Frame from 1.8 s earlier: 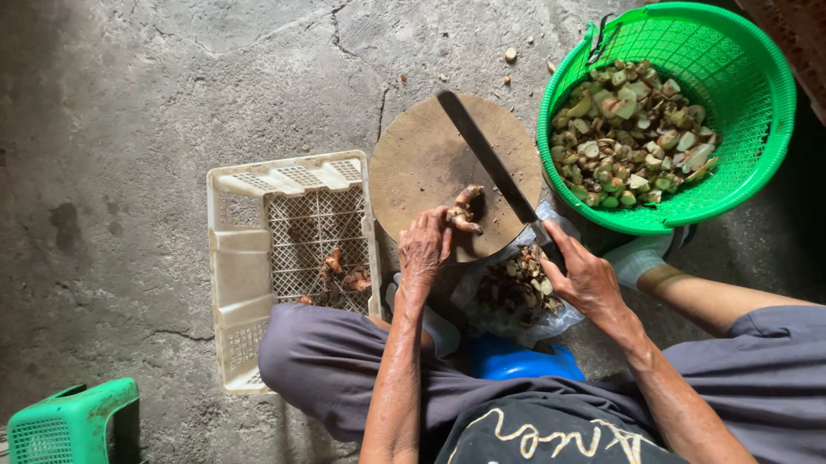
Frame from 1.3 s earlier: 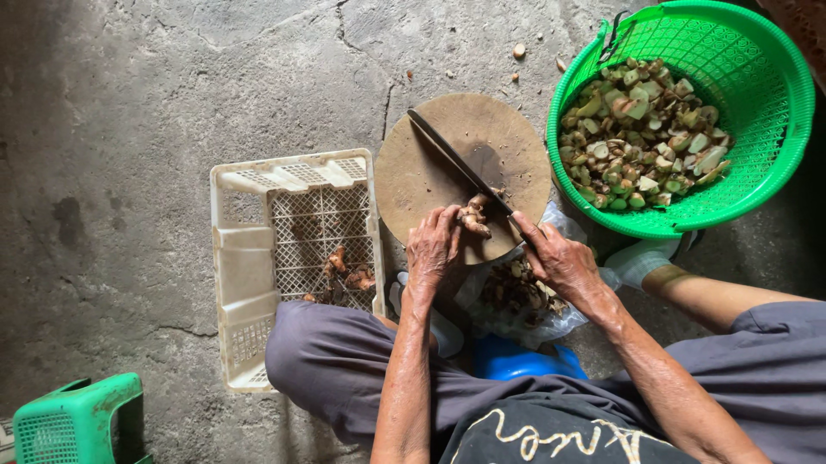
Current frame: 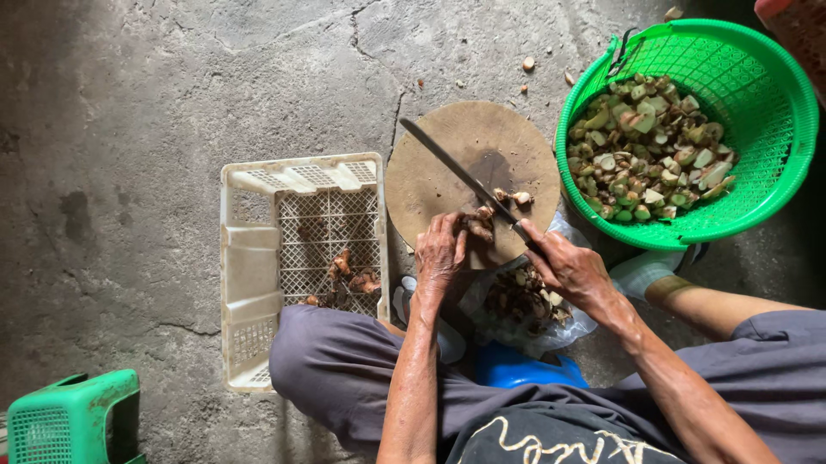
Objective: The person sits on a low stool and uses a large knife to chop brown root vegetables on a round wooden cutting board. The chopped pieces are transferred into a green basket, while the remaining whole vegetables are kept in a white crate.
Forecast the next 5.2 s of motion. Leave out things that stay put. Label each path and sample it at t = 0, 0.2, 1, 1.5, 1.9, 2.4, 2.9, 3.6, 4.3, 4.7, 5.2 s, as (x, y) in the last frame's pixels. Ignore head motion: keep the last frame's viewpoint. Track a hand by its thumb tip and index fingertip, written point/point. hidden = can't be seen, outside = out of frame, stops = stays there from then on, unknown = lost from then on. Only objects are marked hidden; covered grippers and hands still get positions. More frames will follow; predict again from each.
large black-handled knife: (471, 183) (463, 172) (466, 204) (622, 179) (629, 174) (730, 177) (728, 162) (496, 156) (519, 170) (533, 169) (585, 187)
knobby pinkish-brown root: (480, 223) (479, 224) (478, 228) (599, 171) (598, 167) (598, 161) (597, 156) (490, 202) (489, 206) (484, 204) (475, 198)
left hand: (463, 231)/(458, 211) (465, 231)/(458, 212) (463, 230)/(457, 210) (464, 230)/(455, 200) (493, 205)/(492, 201) (563, 161)/(562, 150) (602, 169)/(599, 135) (479, 227)/(460, 207) (480, 218)/(466, 201) (481, 211)/(464, 186) (581, 263)/(576, 250)
right hand: (527, 256)/(524, 217) (525, 256)/(522, 218) (525, 269)/(516, 234) (638, 261)/(655, 224) (644, 267)/(667, 229) (709, 280)/(743, 250) (697, 268)/(729, 239) (544, 250)/(547, 209) (551, 245)/(558, 204) (569, 256)/(577, 212) (615, 286)/(630, 241)

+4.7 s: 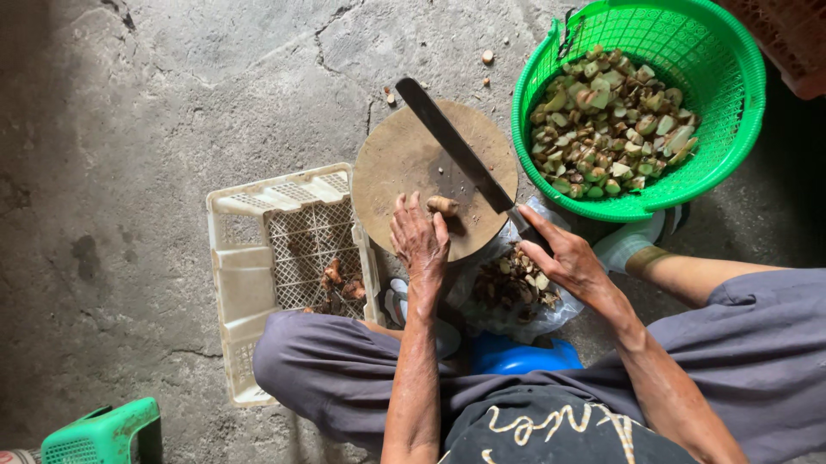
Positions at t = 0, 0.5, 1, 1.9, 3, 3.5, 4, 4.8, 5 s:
large black-handled knife: (475, 169) (532, 178) (444, 175) (432, 148) (419, 167) (418, 165) (420, 198) (502, 189) (510, 229)
knobby pinkish-brown root: (443, 206) (433, 202) (439, 197) (449, 204) (440, 207) (445, 209) (449, 205) (447, 201) (457, 193)
left hand: (440, 213)/(420, 192) (540, 251)/(534, 239) (432, 214)/(426, 207) (445, 222)/(441, 219) (438, 231)/(434, 224) (439, 228)/(435, 222) (442, 228)/(437, 221) (445, 214)/(427, 194) (469, 193)/(446, 170)
right hand: (521, 247)/(521, 204) (573, 269)/(580, 225) (500, 250)/(495, 211) (497, 244)/(495, 205) (488, 252)/(481, 216) (485, 251)/(478, 215) (480, 262)/(467, 227) (543, 272)/(549, 230) (554, 303)/(556, 264)

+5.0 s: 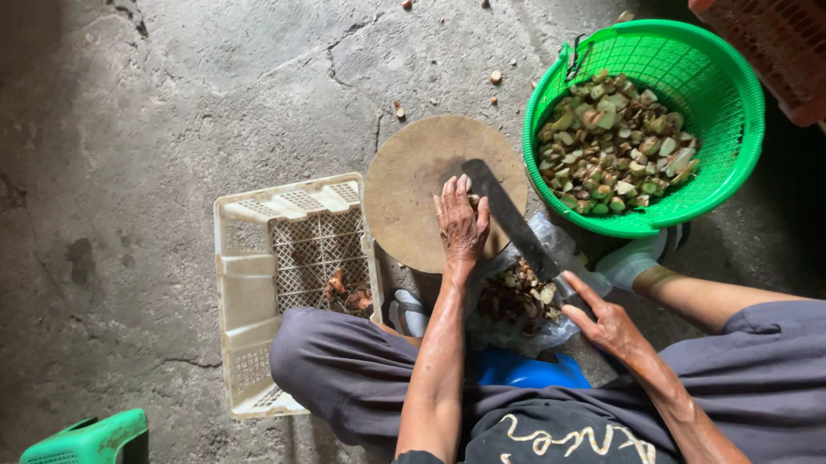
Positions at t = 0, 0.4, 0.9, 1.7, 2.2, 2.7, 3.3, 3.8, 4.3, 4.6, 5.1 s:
large black-handled knife: (523, 237) (502, 260) (703, 192) (457, 193) (468, 192) (458, 187) (474, 180) (472, 188) (475, 203) (460, 215) (494, 183)
knobby pinkish-brown root: (472, 200) (454, 192) hidden hidden hidden hidden hidden hidden hidden hidden hidden
elongated reddish-brown root: (334, 282) (334, 282) (334, 282) (334, 282) (334, 282) (335, 274) (343, 271) (289, 233) (448, 223) (449, 230) (433, 203)
left hand: (483, 200)/(461, 176) (452, 186)/(450, 173) (568, 123)/(559, 100) (277, 341)/(280, 340) (337, 283)/(329, 278) (337, 283)/(338, 281) (350, 271)/(348, 276) (289, 243)/(299, 250) (444, 222)/(452, 235) (443, 227)/(452, 238) (441, 226)/(433, 222)
right hand: (567, 312)/(568, 273) (543, 323)/(541, 285) (679, 294)/(715, 259) (514, 253)/(509, 223) (520, 254)/(510, 221) (514, 252)/(504, 215) (516, 250)/(518, 212) (510, 258)/(514, 220) (516, 273)/(519, 234) (501, 272)/(498, 234) (531, 265)/(540, 224)

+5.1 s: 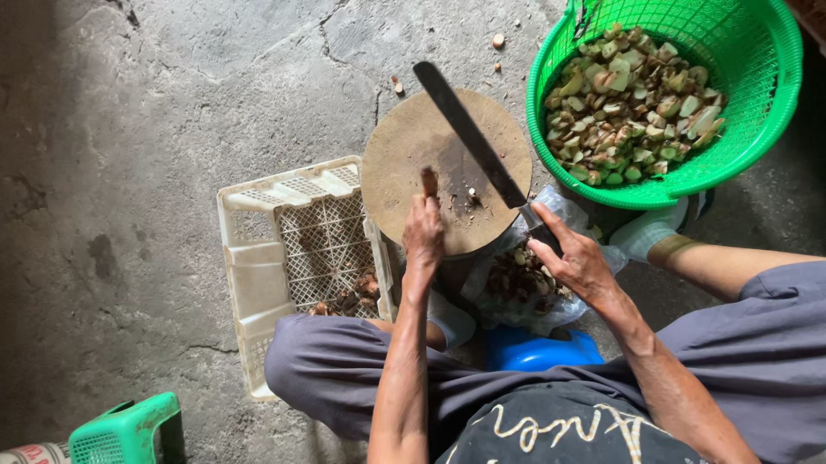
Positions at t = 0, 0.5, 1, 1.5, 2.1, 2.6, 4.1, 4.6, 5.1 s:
large black-handled knife: (490, 161) (520, 159) (447, 188) (443, 182) (438, 168) (435, 164) (431, 191) (428, 197) (561, 181)
elongated reddish-brown root: (430, 187) (456, 201) (450, 210) (458, 201) (459, 201) (461, 199) (471, 194) (471, 196) (543, 126)
left hand: (440, 210)/(432, 206) (454, 219)/(441, 212) stops
right hand: (533, 247)/(541, 202) (560, 252)/(570, 207) (502, 244)/(493, 204) (500, 245)/(491, 205) (502, 244)/(496, 202) (501, 242)/(496, 201) (495, 247)/(480, 213) (491, 255)/(478, 220) (579, 246)/(588, 204)

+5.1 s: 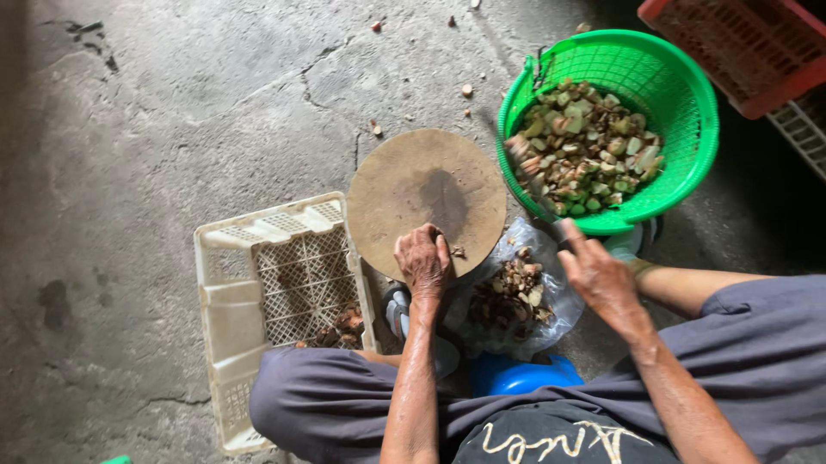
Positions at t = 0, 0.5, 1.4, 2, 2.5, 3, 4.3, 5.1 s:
large black-handled knife: (542, 200) (482, 201) (448, 187) (459, 192) (468, 203) (456, 204) (432, 207) (442, 204)
thick dark brown root: (350, 321) (350, 321) (350, 321) (340, 314) (308, 240) (428, 234) (431, 240) (443, 240)
left hand: (440, 238)/(435, 231) (438, 263)/(433, 254) (353, 320)/(338, 305) (332, 312)/(349, 315) (301, 261)/(313, 270) (429, 256)/(404, 233) (428, 249)/(410, 235) (445, 254)/(427, 235)
right hand: (562, 259)/(567, 220) (539, 276)/(537, 237) (513, 251)/(505, 234) (501, 248)/(502, 217) (510, 264)/(509, 228) (493, 268)/(495, 230) (480, 270)/(476, 230) (489, 268)/(485, 229)

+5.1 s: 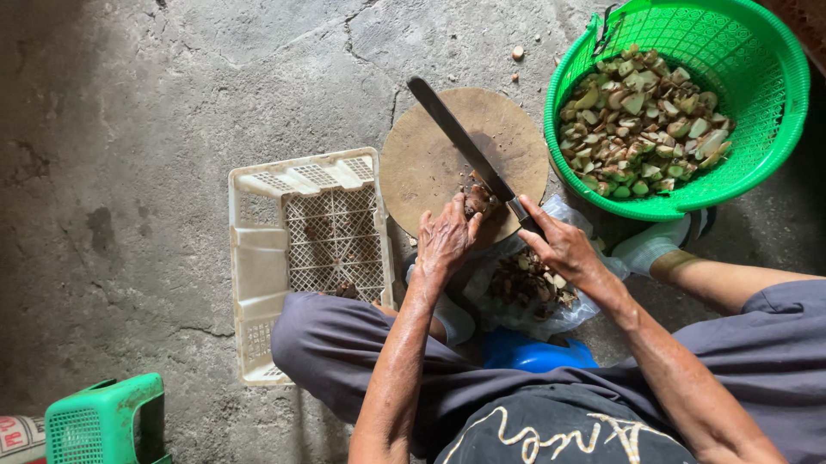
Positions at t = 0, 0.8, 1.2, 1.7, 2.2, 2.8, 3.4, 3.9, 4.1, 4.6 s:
large black-handled knife: (480, 162) (476, 173) (442, 141) (463, 181) (454, 184) (523, 145) (592, 153) (525, 183) (498, 195) (444, 176)
thick dark brown root: (478, 201) (468, 211) (470, 204) (463, 210) (463, 212) (445, 205) (437, 201) (437, 201) (438, 200) (452, 208)
left hand: (477, 216)/(460, 195) (461, 225)/(445, 210) (473, 220)/(449, 200) (466, 218)/(450, 202) (468, 221)/(450, 212) (437, 200)/(425, 174) (530, 209)/(531, 181) (449, 227)/(452, 212) (427, 219)/(417, 188) (455, 226)/(440, 209)
right hand: (522, 236)/(525, 193) (522, 242)/(521, 202) (514, 243)/(515, 200) (513, 237)/(509, 198) (505, 248)/(498, 210) (565, 235)/(573, 187) (619, 252)/(634, 202) (574, 267)/(577, 223) (548, 271)/(547, 228) (507, 255)/(501, 216)

